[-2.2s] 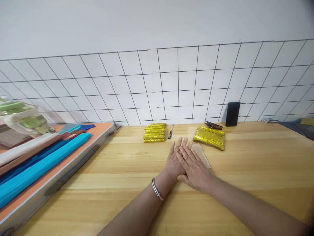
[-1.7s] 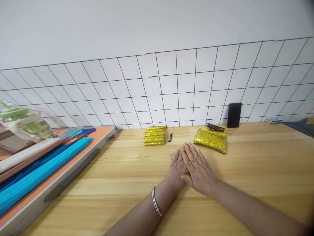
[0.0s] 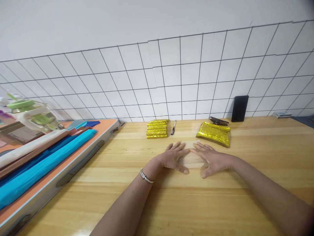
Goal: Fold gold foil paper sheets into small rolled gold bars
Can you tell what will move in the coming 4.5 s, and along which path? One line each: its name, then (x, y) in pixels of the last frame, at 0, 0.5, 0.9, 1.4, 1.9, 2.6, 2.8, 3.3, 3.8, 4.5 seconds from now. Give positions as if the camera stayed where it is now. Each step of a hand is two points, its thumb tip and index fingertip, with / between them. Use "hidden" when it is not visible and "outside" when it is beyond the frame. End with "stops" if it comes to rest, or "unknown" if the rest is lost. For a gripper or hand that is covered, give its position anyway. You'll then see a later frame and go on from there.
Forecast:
gold foil sheet with tan paper backing: (190, 156) (195, 155) (197, 153) (190, 150) (189, 150) (194, 138) (195, 139) (194, 144) stops
left hand: (186, 174)/(190, 149) (190, 167)/(196, 155) (183, 158)/(185, 160) (180, 149)/(176, 152) (178, 151)/(175, 148) (180, 139)/(178, 135) (178, 136)/(175, 130) (182, 140)/(184, 138) (184, 142)/(187, 142) (181, 140)/(185, 141)
right hand: (204, 178)/(192, 149) (199, 171)/(191, 149) (200, 158)/(198, 160) (199, 150)/(198, 151) (199, 150)/(202, 150) (203, 140)/(203, 140) (204, 140)/(206, 142) (206, 141)/(211, 148) (210, 139)/(211, 145) (207, 139)/(207, 134)

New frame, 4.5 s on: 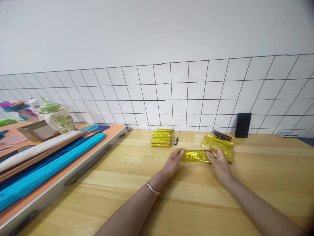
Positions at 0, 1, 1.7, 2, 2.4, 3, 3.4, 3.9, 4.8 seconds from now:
gold foil sheet with tan paper backing: (196, 155) (194, 158) (196, 158) (195, 158) (193, 156) (193, 162) (191, 171) stops
left hand: (184, 151)/(188, 153) (182, 151)/(181, 156) (182, 151)/(180, 159) (181, 150)/(178, 159) (181, 148)/(180, 153) (181, 155)/(176, 159) (177, 164)/(174, 166) (183, 169)/(187, 171) (196, 175)/(204, 172)
right hand: (209, 153)/(209, 148) (210, 154)/(214, 162) (210, 154)/(214, 162) (209, 154)/(213, 162) (211, 154)/(217, 162) (205, 155)/(212, 164) (203, 164)/(208, 169) (203, 165)/(207, 168) (205, 165)/(205, 163)

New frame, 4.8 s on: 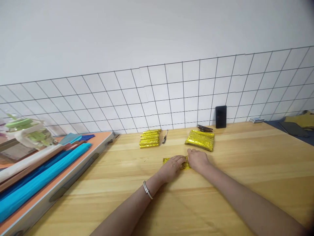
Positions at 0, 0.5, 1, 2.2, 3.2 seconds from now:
left hand: (181, 166)/(188, 162) (184, 170)/(188, 160) (185, 170)/(188, 158) (176, 178)/(179, 159) (165, 178)/(171, 166)
right hand: (190, 156)/(191, 154) (174, 166)/(173, 157) (173, 163)/(173, 155) (179, 179)/(179, 159) (187, 175)/(181, 165)

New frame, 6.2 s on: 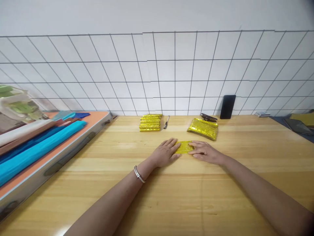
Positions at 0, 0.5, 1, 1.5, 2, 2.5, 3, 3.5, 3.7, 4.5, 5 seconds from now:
left hand: (179, 156)/(181, 144) (179, 156)/(181, 144) (179, 157)/(182, 144) (178, 158)/(179, 143) (170, 149)/(170, 139) (182, 162)/(184, 147) (176, 160)/(179, 146) (174, 158)/(177, 145) (172, 152)/(176, 144) (171, 153)/(174, 142) (171, 153)/(174, 142)
right hand: (195, 157)/(189, 153) (179, 140)/(176, 139) (165, 144)/(165, 138) (174, 151)/(176, 139) (183, 155)/(183, 142) (183, 155)/(183, 142) (181, 157)/(180, 143) (180, 163)/(179, 147) unknown

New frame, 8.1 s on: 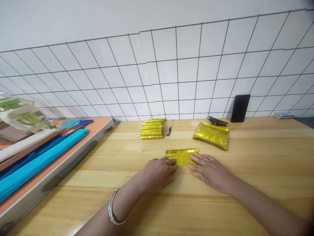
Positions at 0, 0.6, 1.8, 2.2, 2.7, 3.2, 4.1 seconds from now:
right hand: (195, 175)/(188, 165) (205, 172)/(196, 164) (203, 169)/(197, 162) (193, 166)/(187, 153) (193, 175)/(188, 157) (197, 170)/(194, 153) (197, 169)/(197, 151)

